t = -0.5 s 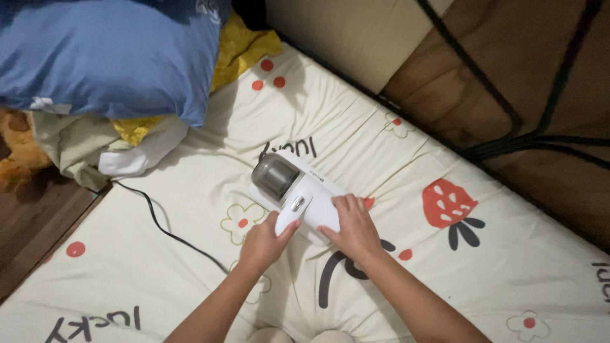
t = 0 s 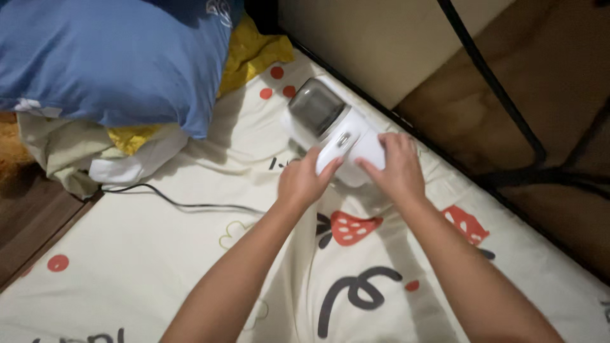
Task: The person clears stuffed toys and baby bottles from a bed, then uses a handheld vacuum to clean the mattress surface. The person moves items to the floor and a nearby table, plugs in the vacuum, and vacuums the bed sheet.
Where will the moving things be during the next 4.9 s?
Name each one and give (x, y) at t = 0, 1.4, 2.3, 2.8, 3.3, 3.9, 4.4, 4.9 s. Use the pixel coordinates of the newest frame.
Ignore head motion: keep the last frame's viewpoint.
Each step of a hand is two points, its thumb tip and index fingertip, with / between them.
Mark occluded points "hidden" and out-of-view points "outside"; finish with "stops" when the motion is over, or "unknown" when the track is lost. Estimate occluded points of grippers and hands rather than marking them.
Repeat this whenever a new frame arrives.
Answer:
white handheld mattress vacuum: (339, 133) (258, 203) (363, 202) (381, 162) (378, 161) (377, 170) (377, 206) (360, 237)
left hand: (341, 162)/(321, 151) (257, 227)/(242, 227) (357, 237)/(340, 221) (387, 188)/(369, 176) (374, 194)/(361, 178) (369, 205)/(357, 186) (367, 244)/(355, 227) (349, 281)/(336, 255)
right hand: (360, 162)/(381, 139) (300, 232)/(292, 205) (384, 234)/(401, 203) (400, 191)/(411, 160) (395, 189)/(409, 153) (393, 199)/(411, 164) (394, 237)/(411, 202) (377, 271)/(393, 235)

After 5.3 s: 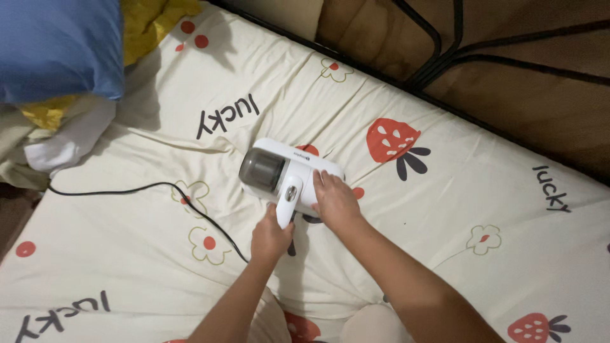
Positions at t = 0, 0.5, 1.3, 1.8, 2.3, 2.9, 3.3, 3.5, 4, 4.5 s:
white handheld mattress vacuum: (289, 181) (287, 189) (291, 168) (292, 136) (299, 154) (291, 236) (309, 231) (319, 216) (359, 159) (375, 131)
left hand: (292, 224)/(278, 210) (289, 232)/(276, 218) (292, 207)/(280, 193) (297, 166)/(283, 153) (298, 193)/(286, 175) (292, 282)/(277, 265) (310, 272)/(297, 257) (312, 258)/(303, 238) (341, 194)/(338, 174) (362, 160)/(358, 149)
right hand: (315, 209)/(318, 172) (312, 214)/(315, 177) (314, 194)/(320, 158) (316, 156)/(320, 122) (323, 181)/(328, 144) (317, 271)/(321, 232) (330, 260)/(340, 219) (338, 246)/(352, 210) (370, 192)/(395, 164) (388, 158)/(409, 130)

